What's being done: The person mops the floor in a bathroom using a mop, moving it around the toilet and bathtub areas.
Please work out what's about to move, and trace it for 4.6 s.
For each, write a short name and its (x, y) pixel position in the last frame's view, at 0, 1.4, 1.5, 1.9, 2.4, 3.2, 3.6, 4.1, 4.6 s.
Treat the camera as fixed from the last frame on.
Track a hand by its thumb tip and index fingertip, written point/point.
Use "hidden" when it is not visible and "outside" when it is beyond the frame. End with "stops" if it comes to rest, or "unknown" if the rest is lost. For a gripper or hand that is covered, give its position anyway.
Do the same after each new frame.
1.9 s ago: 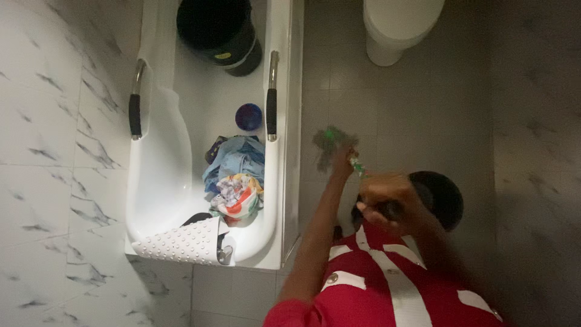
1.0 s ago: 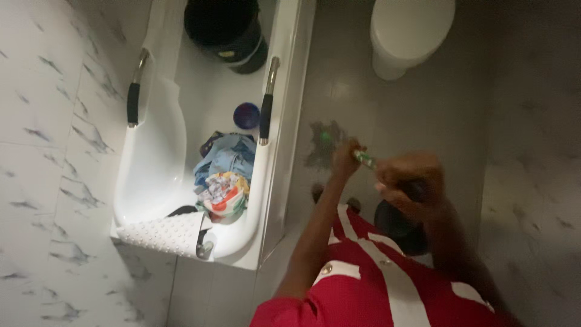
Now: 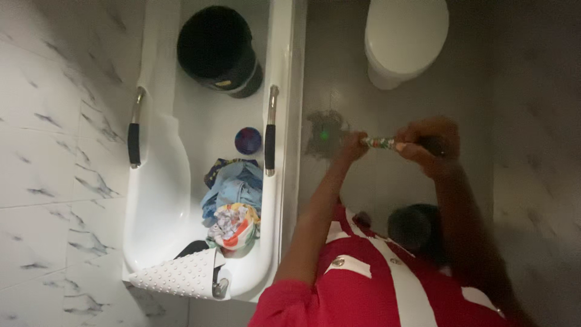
string mop with green patterned handle: (369, 143) (368, 140) (380, 143) (385, 149) (354, 130) (346, 110) (364, 79) (347, 65) (341, 51)
left hand: (368, 140)/(368, 135) (379, 146)/(372, 150) (385, 150)/(378, 154) (389, 152)/(381, 155) (368, 135)/(362, 138) (359, 112)/(353, 113) (374, 97)/(366, 92) (362, 84)/(355, 83) (354, 62)/(347, 66)
right hand: (403, 146)/(416, 153) (353, 168)/(365, 169) (357, 166)/(369, 170) (340, 172)/(349, 169) (351, 150)/(367, 151) (333, 136)/(348, 141) (385, 96)/(396, 102) (340, 51)/(357, 55) (334, 57)/(345, 61)

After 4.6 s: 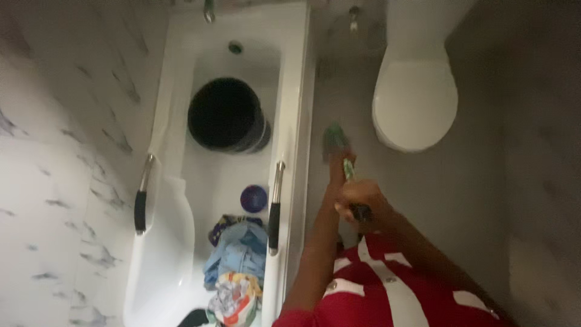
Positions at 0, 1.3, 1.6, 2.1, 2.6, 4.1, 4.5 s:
string mop with green patterned handle: (348, 165) (358, 130) (359, 125) (352, 114) (365, 138) (479, 193) (477, 219)
left hand: (361, 158)/(354, 159) (361, 129)/(359, 128) (363, 129)/(361, 126) (358, 116)/(355, 113) (373, 149)/(369, 144) (460, 212)/(456, 211) (466, 224)/(462, 222)
right hand: (339, 208)/(351, 208) (361, 150)/(376, 149) (368, 130)/(380, 132) (360, 137)/(371, 135) (366, 165)/(375, 162) (450, 175)/(462, 180) (488, 221)/(494, 235)

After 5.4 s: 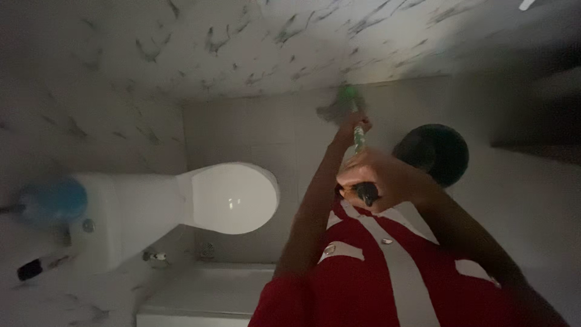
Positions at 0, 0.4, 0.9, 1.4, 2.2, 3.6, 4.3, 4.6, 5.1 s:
string mop with green patterned handle: (359, 134) (389, 114) (428, 100) (448, 92) (416, 176) outside outside outside outside
left hand: (373, 126)/(369, 125) (384, 117)/(383, 114) (416, 114)/(417, 110) (441, 111)/(440, 109) (397, 190)/(397, 186) (409, 316)/(414, 300) outside outside/(511, 324) outside/(545, 323)
right hand: (351, 205)/(364, 193) (403, 150)/(430, 145) (439, 109)/(455, 113) (450, 81)/(456, 92) (420, 166)/(426, 179) outside outside outside outside

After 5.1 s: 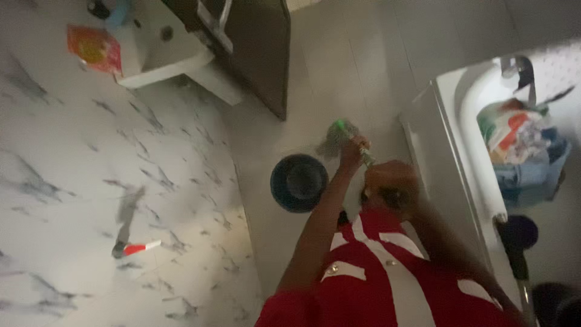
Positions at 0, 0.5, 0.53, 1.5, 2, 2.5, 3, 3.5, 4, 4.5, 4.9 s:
string mop with green patterned handle: (363, 153) (370, 95) (373, 94) (378, 64) (375, 42) (354, 27) (357, 6) outside outside outside outside
left hand: (369, 140)/(362, 147) (373, 94)/(370, 100) (375, 94)/(372, 99) (375, 64)/(365, 78) (368, 62)/(360, 73) (357, 39)/(356, 45) (365, 26)/(359, 33) (362, 22)/(360, 28) outside outside outside
right hand: (368, 183)/(372, 184) (378, 116)/(389, 119) (382, 111)/(394, 113) (407, 76)/(422, 78) outside outside outside outside outside outside outside

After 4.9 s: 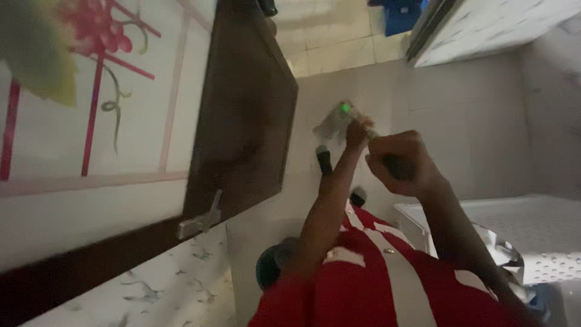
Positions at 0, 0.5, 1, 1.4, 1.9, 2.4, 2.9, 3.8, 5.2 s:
string mop with green patterned handle: (369, 131) (375, 101) (342, 74) (374, 71) (409, 70) (459, 48) (489, 63) (561, 5) outside
left hand: (375, 125)/(367, 127) (380, 107)/(374, 105) (351, 83)/(344, 87) (387, 84)/(381, 89) (409, 94)/(404, 96) (459, 73)/(445, 70) (464, 97)/(455, 96) (520, 66)/(509, 61) (539, 64)/(535, 56)
right hand: (373, 158)/(390, 166) (371, 104)/(378, 110) (341, 70)/(357, 73) (337, 65)/(353, 65) (400, 58)/(413, 56) (429, 40)/(442, 40) (565, 0)/(558, 18) outside outside

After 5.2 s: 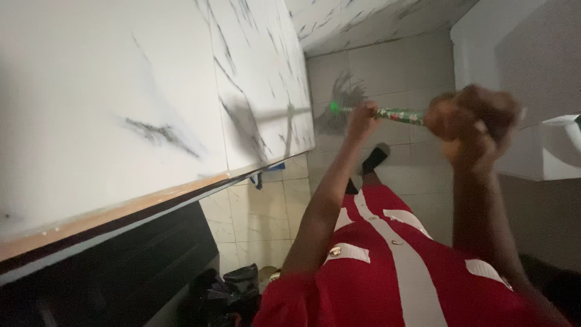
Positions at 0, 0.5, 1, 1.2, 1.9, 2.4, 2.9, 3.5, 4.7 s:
string mop with green patterned handle: (381, 114) (393, 87) (459, 61) (454, 53) (428, 28) outside (521, 1) (535, 117) (414, 160)
left hand: (379, 109)/(371, 114) (398, 81)/(387, 86) (447, 75)/(438, 75) (434, 66)/(428, 67) (420, 35)/(410, 45) (471, 28)/(464, 29) (499, 43)/(486, 43) (498, 137)/(490, 132) (396, 153)/(390, 150)
right hand: (471, 126)/(457, 108) (471, 110)/(453, 109) (547, 69)/(530, 85) outside/(549, 62) (520, 43)/(509, 33) outside outside outside (548, 236)/(525, 224)

